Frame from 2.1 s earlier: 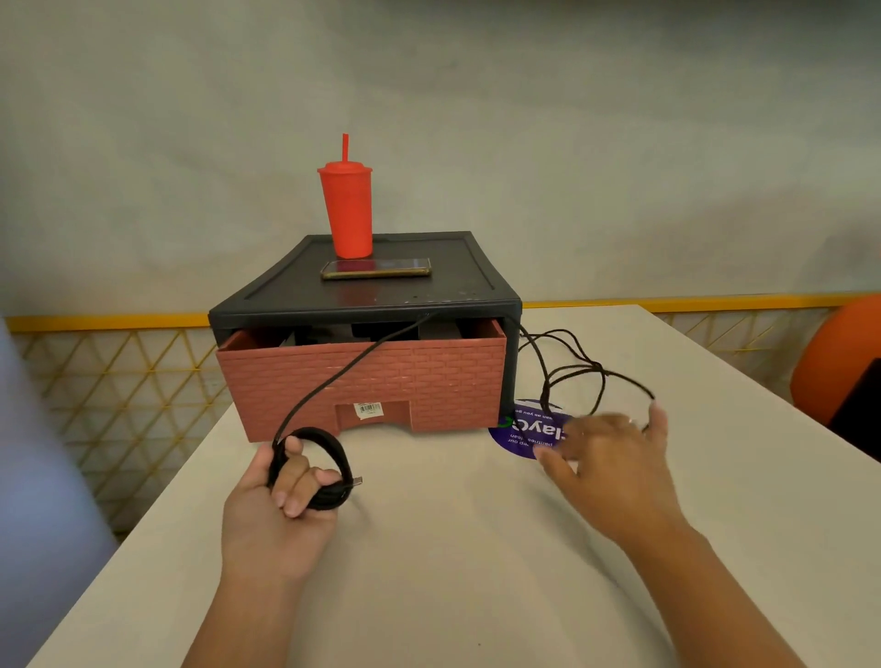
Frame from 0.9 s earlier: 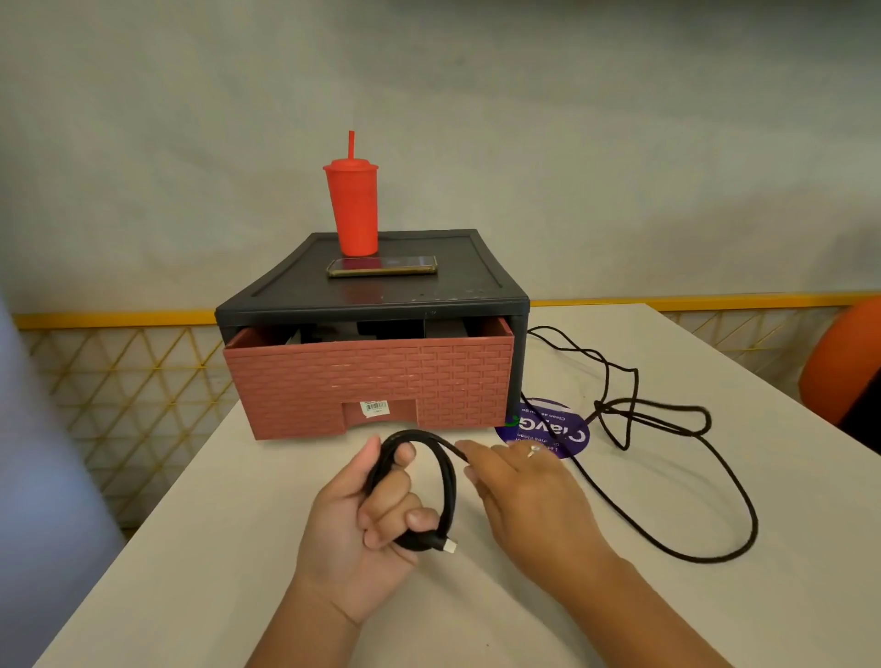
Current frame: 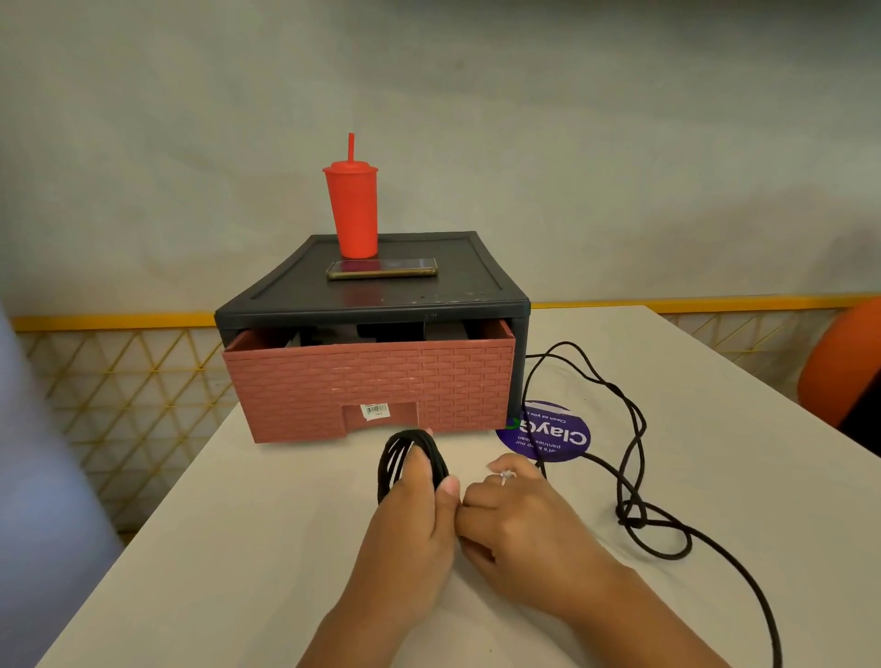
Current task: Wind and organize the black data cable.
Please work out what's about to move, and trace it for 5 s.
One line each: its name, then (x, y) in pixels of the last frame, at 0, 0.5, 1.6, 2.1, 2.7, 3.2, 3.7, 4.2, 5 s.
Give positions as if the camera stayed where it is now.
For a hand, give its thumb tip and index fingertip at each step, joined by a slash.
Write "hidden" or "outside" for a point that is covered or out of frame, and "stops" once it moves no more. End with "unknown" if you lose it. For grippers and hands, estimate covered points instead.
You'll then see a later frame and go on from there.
black data cable: (434, 457) (466, 490) (402, 456) (354, 455) (352, 457) (290, 467) (305, 462) (306, 463) (420, 484)
left hand: (450, 469)/(446, 484) (483, 499)/(483, 515) (375, 432)/(408, 464) (310, 423)/(351, 454) (306, 428)/(345, 458) (235, 438)/(270, 458) (255, 433)/(296, 458) (257, 431)/(297, 455) (365, 431)/(396, 474)
right hand: (469, 518)/(461, 534) (549, 429)/(542, 433) (635, 430)/(641, 417) (803, 417)/(786, 416) (529, 469)/(525, 439) (808, 460)/(826, 459) (821, 425)/(825, 432) (599, 483)/(594, 489) (597, 430)/(604, 391)

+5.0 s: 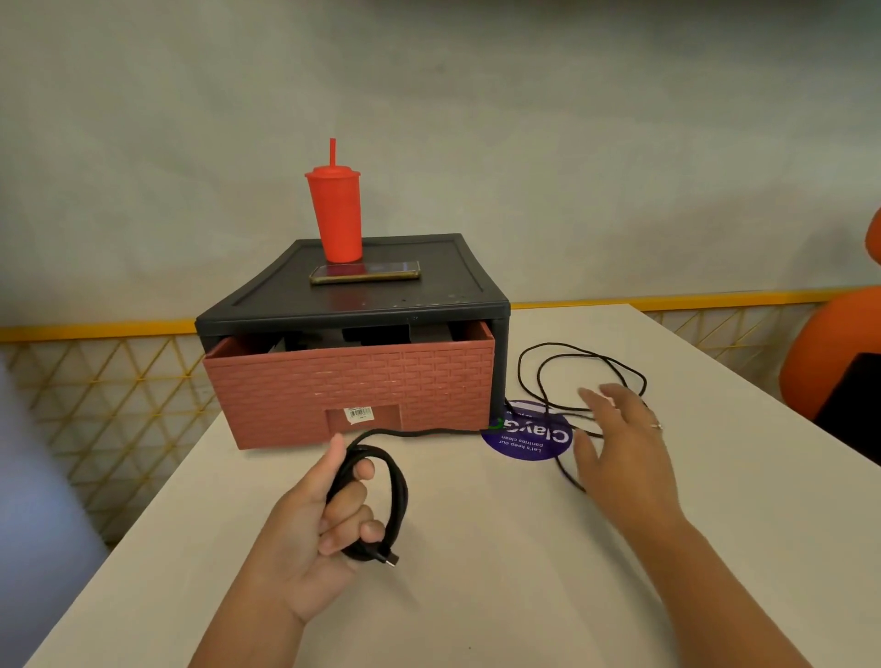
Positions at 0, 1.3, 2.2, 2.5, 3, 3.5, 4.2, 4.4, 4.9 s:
black data cable: (398, 485) (377, 473) (480, 511) (437, 490) (297, 458) (310, 446) (432, 481) (466, 496) (472, 490)
left hand: (343, 435)/(373, 477) (377, 449)/(381, 425) (460, 503)/(497, 537) (356, 455)/(427, 475) (237, 457)/(286, 433) (338, 442)/(351, 450) (475, 533)/(450, 494) (483, 517)/(493, 504) (418, 493)/(475, 490)
right hand: (576, 427)/(583, 388) (409, 513)/(420, 518) (512, 436)/(533, 464) (533, 455)/(526, 471) (495, 472)/(529, 515) (431, 560)/(489, 586) (485, 480)/(521, 511) (487, 458)/(527, 484) (501, 438)/(504, 469)

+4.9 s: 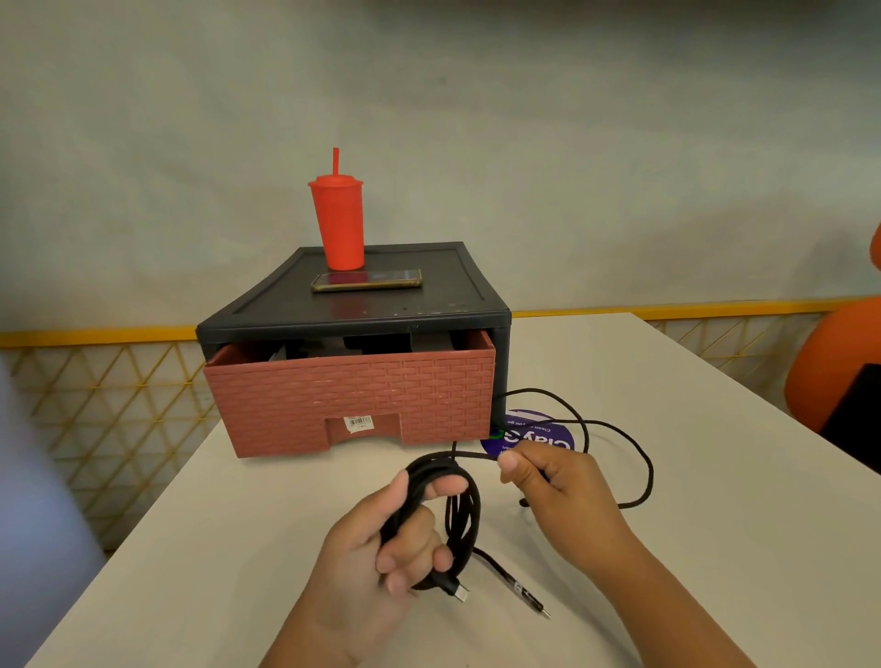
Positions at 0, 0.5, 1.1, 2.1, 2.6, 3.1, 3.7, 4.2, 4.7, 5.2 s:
black data cable: (469, 503) (411, 482) (371, 477) (391, 478) (373, 479) (368, 478) (320, 476) (318, 466) (231, 472) (251, 467)
left hand: (414, 506)/(473, 503) (326, 473)/(388, 446) (391, 483)/(389, 454) (429, 489)/(408, 461) (415, 470)/(387, 432) (394, 462)/(365, 444) (344, 463)/(315, 476) (349, 452)/(326, 446) (260, 442)/(252, 450) (278, 440)/(275, 463)
right hand: (500, 449)/(503, 481) (434, 496)/(416, 458) (422, 547)/(413, 529) (591, 422)/(574, 421) (536, 477)/(542, 498) (490, 507)/(491, 521) (620, 438)/(599, 418) (651, 456)/(626, 458) (677, 427)/(664, 421) (599, 396)/(583, 398)

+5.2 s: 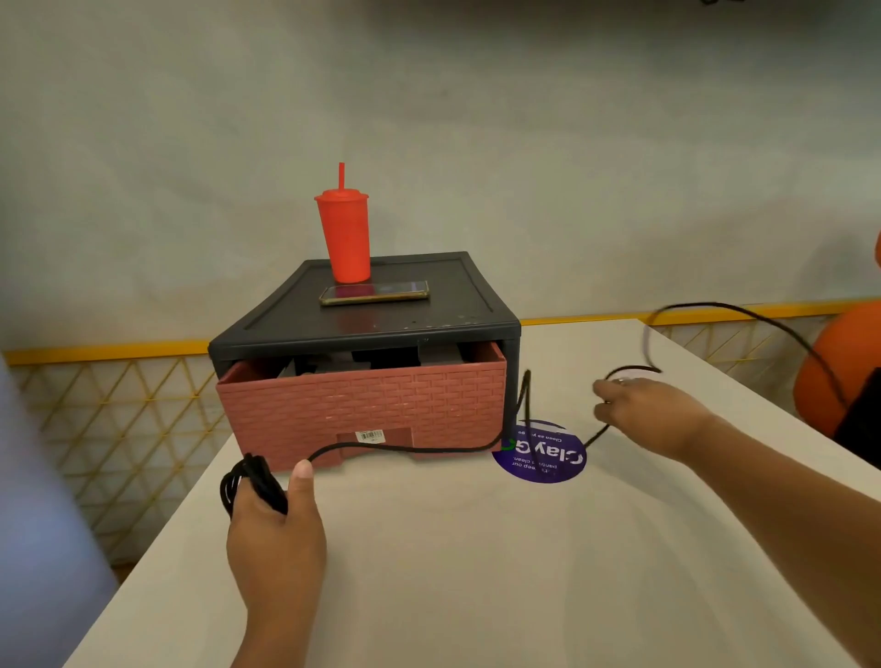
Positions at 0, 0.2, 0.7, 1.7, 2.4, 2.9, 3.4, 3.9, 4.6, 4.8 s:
black data cable: (267, 485) (267, 486) (254, 485) (295, 476) (312, 480) (303, 486) (303, 481) (386, 504) (474, 536) (434, 501)
left hand: (294, 458)/(290, 481) (297, 460)/(294, 486) (286, 458)/(280, 474) (325, 462)/(309, 447) (342, 463)/(325, 450) (325, 467)/(329, 483) (332, 463)/(328, 474) (373, 475)/(390, 498) (453, 525)/(442, 550) (382, 469)/(399, 490)
right hand: (611, 406)/(595, 408) (559, 442)/(557, 440) (710, 398)/(697, 405) (594, 429)/(605, 381) (739, 322)/(729, 318) (631, 352)/(605, 355) (763, 408)/(727, 388) (609, 446)/(579, 378) (466, 462)/(470, 480) (456, 503)/(455, 494)

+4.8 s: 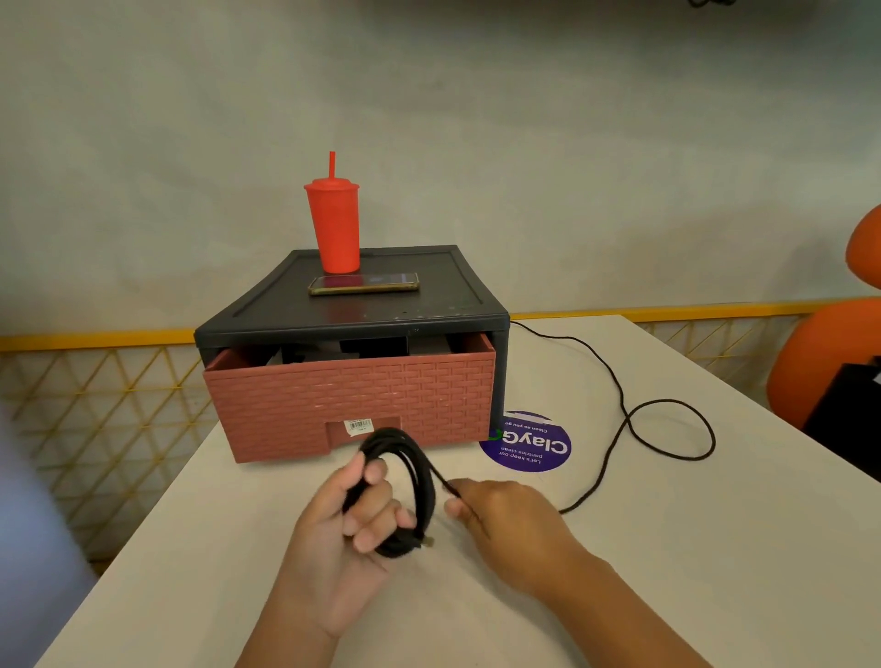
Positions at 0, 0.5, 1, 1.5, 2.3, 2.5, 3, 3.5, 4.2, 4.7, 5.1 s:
black data cable: (423, 486) (372, 497) (406, 481) (486, 536) (495, 544) (474, 529) (410, 483) (358, 478) (445, 501) (482, 521) (401, 475)
left hand: (372, 453)/(389, 475) (369, 454)/(362, 451) (422, 491)/(423, 469) (469, 501)/(470, 537) (445, 473)/(462, 534) (418, 461)/(453, 521) (349, 445)/(384, 451) (384, 461)/(356, 424) (468, 517)/(460, 512) (464, 499)/(467, 544) (338, 443)/(390, 443)
right hand: (444, 489)/(443, 481) (400, 547)/(412, 544) (433, 517)/(452, 514) (460, 467)/(443, 468) (456, 457)/(445, 489) (460, 446)/(439, 470) (474, 460)/(459, 471) (414, 551)/(404, 550) (467, 490)/(475, 502) (488, 458)/(516, 480) (462, 471)/(457, 480)

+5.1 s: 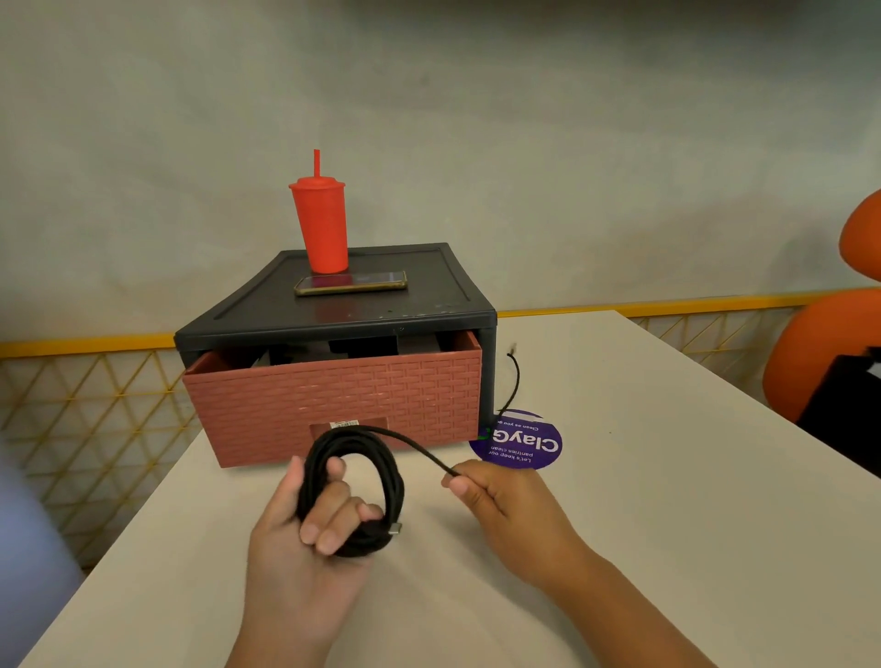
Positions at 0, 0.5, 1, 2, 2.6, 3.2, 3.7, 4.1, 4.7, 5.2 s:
black data cable: (383, 478) (354, 496) (382, 482) (444, 504) (361, 481) (341, 478) (319, 468) (348, 463) (420, 482) (424, 480)
left hand: (316, 446)/(369, 445) (327, 460)/(355, 436) (401, 493)/(402, 471) (369, 454)/(440, 501) (247, 443)/(318, 460) (238, 450)/(308, 456) (203, 455)/(270, 467) (278, 465)/(348, 447) (375, 455)/(412, 475) (367, 457)/(413, 503)
right hand: (446, 472)/(443, 482) (404, 539)/(400, 529) (394, 556)/(396, 552) (477, 449)/(481, 473) (446, 489)/(424, 472) (419, 539)/(448, 555) (600, 447)/(603, 469) (575, 414)/(551, 441) (444, 482)/(426, 478) (419, 530)/(399, 494)

